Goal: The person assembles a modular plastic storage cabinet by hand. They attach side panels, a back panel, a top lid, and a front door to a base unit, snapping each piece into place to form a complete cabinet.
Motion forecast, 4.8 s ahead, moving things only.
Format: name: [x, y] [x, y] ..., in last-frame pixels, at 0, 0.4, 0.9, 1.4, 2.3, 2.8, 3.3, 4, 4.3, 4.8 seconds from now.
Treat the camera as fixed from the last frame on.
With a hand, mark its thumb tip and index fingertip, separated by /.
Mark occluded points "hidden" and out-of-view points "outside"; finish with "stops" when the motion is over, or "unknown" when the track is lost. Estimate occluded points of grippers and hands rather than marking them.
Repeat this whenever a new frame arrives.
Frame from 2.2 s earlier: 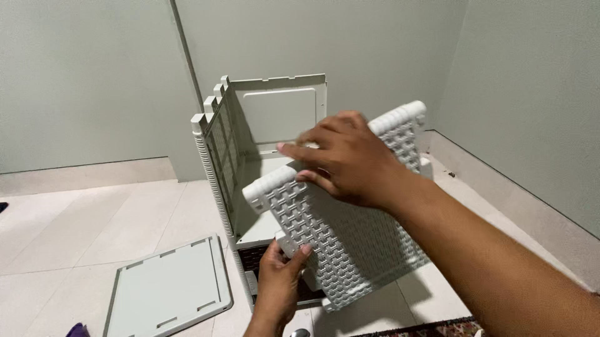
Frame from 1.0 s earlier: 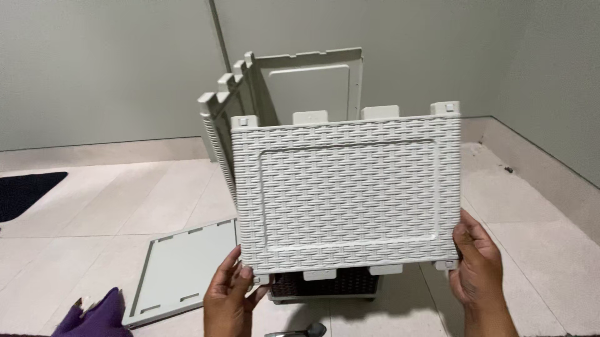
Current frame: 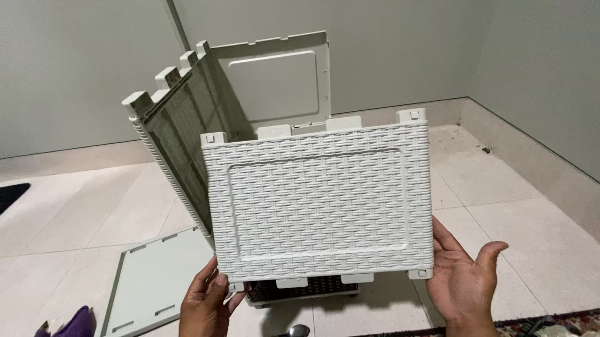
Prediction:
light gray woven plastic side panel: [320, 204] [323, 206] [331, 213] [343, 207] [365, 218] [349, 189] [388, 169] [356, 145] [322, 138] [339, 158]
left hand: [222, 274]/[219, 261] [227, 273]/[223, 262] [232, 275]/[231, 264] [242, 277]/[235, 265] [291, 223]/[295, 216] [286, 217]/[293, 206] [313, 208]/[260, 190] [303, 234]/[304, 194] [276, 208]/[273, 197] [257, 201]/[259, 187]
right hand: [509, 242]/[426, 222] [514, 244]/[434, 225] [515, 243]/[442, 228] [464, 216]/[454, 208] [449, 46]/outside [459, 260]/[507, 258] [550, 216]/[528, 188] [396, 179]/[385, 163] [464, 145]/[476, 128] [497, 159]/[459, 158]

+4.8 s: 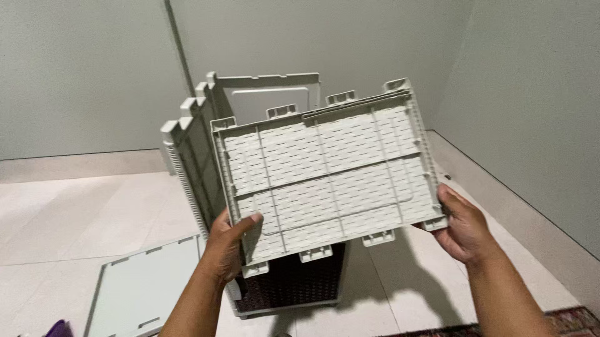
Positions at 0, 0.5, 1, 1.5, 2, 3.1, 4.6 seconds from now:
light gray woven plastic side panel: [325, 178] [331, 197] [332, 201] [332, 206] [345, 217] [347, 222] [352, 197]
left hand: [257, 212]/[257, 201] [218, 211]/[252, 204] [229, 220]/[251, 216] [252, 233]/[255, 224] [263, 228]/[262, 215] [259, 243]/[253, 229] [261, 225]/[254, 208]
right hand: [446, 183]/[420, 181] [488, 204]/[424, 207] [494, 207]/[428, 210] [438, 221]/[424, 210] [432, 246]/[424, 238] [441, 237]/[441, 228] [451, 209]/[448, 208]

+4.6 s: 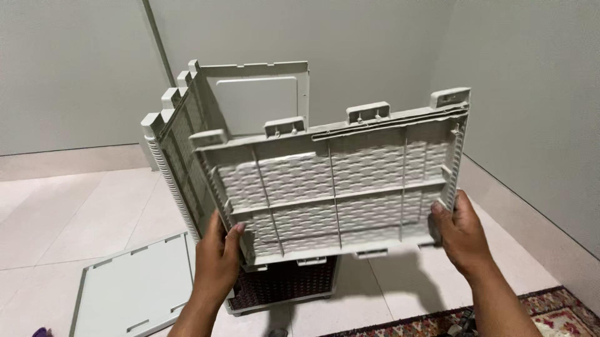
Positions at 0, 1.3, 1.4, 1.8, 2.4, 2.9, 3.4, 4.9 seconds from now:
light gray woven plastic side panel: [335, 195] [306, 175] [306, 173] [320, 189] [308, 194] [304, 159] [344, 128] [341, 132]
left hand: [240, 227]/[232, 209] [289, 253]/[288, 236] [288, 255]/[286, 235] [278, 269]/[274, 246] [266, 269]/[263, 251] [299, 227]/[299, 219] [389, 185]/[350, 146] [312, 202]/[323, 179]
right hand: [434, 204]/[431, 203] [314, 289]/[311, 258] [314, 289]/[311, 261] [401, 246]/[407, 228] [436, 250]/[393, 218] [335, 282]/[342, 217] [376, 186]/[366, 192] [343, 175]/[341, 189]

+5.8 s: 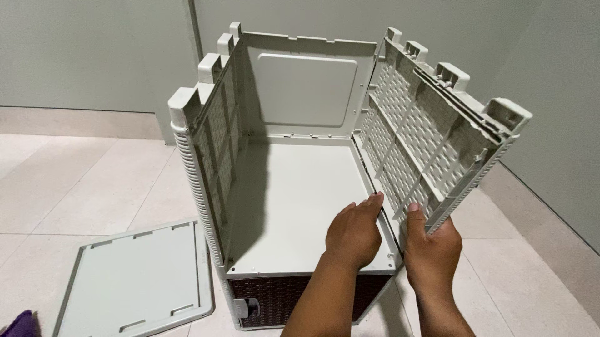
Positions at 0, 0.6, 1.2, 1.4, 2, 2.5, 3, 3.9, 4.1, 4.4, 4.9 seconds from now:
light gray woven plastic side panel: [417, 140] [421, 143] [418, 147] [422, 149] [424, 151] [422, 148] [422, 151] [417, 151] [416, 148] [417, 145] [415, 152]
left hand: [361, 219]/[378, 194] [363, 217]/[376, 194] [362, 216]/[375, 190] [359, 210]/[373, 184] [356, 200]/[370, 172] [355, 197]/[369, 170] [363, 195]/[371, 172] [349, 170]/[358, 148] [347, 164]/[360, 143] [351, 164]/[361, 143] [354, 171]/[361, 146]
right hand: [413, 206]/[409, 216] [407, 229]/[405, 229] [465, 206]/[423, 199] [530, 138]/[480, 126] [453, 74]/[432, 64] [447, 71]/[429, 65] [450, 75]/[427, 69] [430, 38]/[401, 43] [430, 36]/[402, 40] [431, 32]/[402, 36] [419, 54]/[402, 55]

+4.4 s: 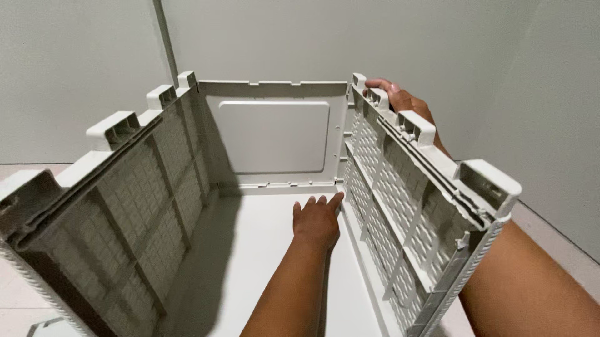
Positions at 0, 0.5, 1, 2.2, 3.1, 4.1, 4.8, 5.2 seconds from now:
light gray woven plastic side panel: [394, 206] [389, 215] [406, 213] [409, 216] [399, 213] [379, 209] stops
left hand: [329, 218]/[339, 192] [330, 228]/[338, 198] [294, 43]/[301, 24] [172, 93]/[173, 80] [158, 120]/[184, 111] [119, 323]/[141, 245] [116, 257]/[85, 187] [82, 260]/[93, 213]
right hand: [394, 81]/[367, 83] [383, 105]/[368, 104] [392, 104]/[383, 98] [365, 98]/[359, 80] [391, 121]/[388, 127] [441, 300]/[417, 248] [436, 245]/[468, 183] [436, 234]/[440, 196]

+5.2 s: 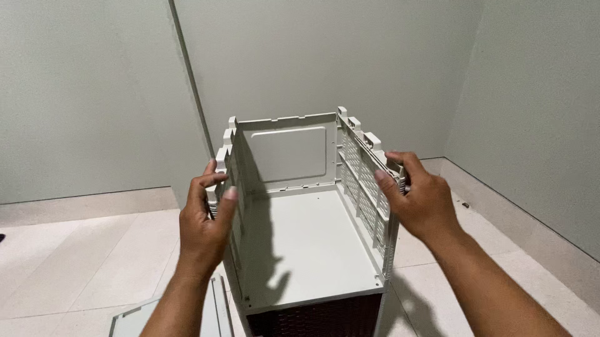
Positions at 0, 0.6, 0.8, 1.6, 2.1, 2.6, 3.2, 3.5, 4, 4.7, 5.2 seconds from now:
flat light gray plastic lid: [164, 316] [164, 316] [164, 316] [164, 316] [164, 316] [164, 316] [164, 316] [164, 316] [172, 323] [176, 316] [133, 310]
left hand: [234, 191]/[226, 178] [198, 146]/[229, 153] [195, 142]/[229, 153] [212, 120]/[235, 131] [176, 138]/[212, 136] [101, 238]/[156, 215] outside/[91, 307] outside/[106, 330] outside outside outside
right hand: [385, 174]/[390, 160] [383, 131]/[384, 139] [380, 133]/[378, 137] [369, 114]/[363, 120] [377, 93]/[377, 89] [361, 176]/[355, 155] [194, 316]/[201, 290] [210, 296]/[215, 290] [231, 308]/[239, 309] [238, 313]/[249, 295] [185, 312]/[204, 286]

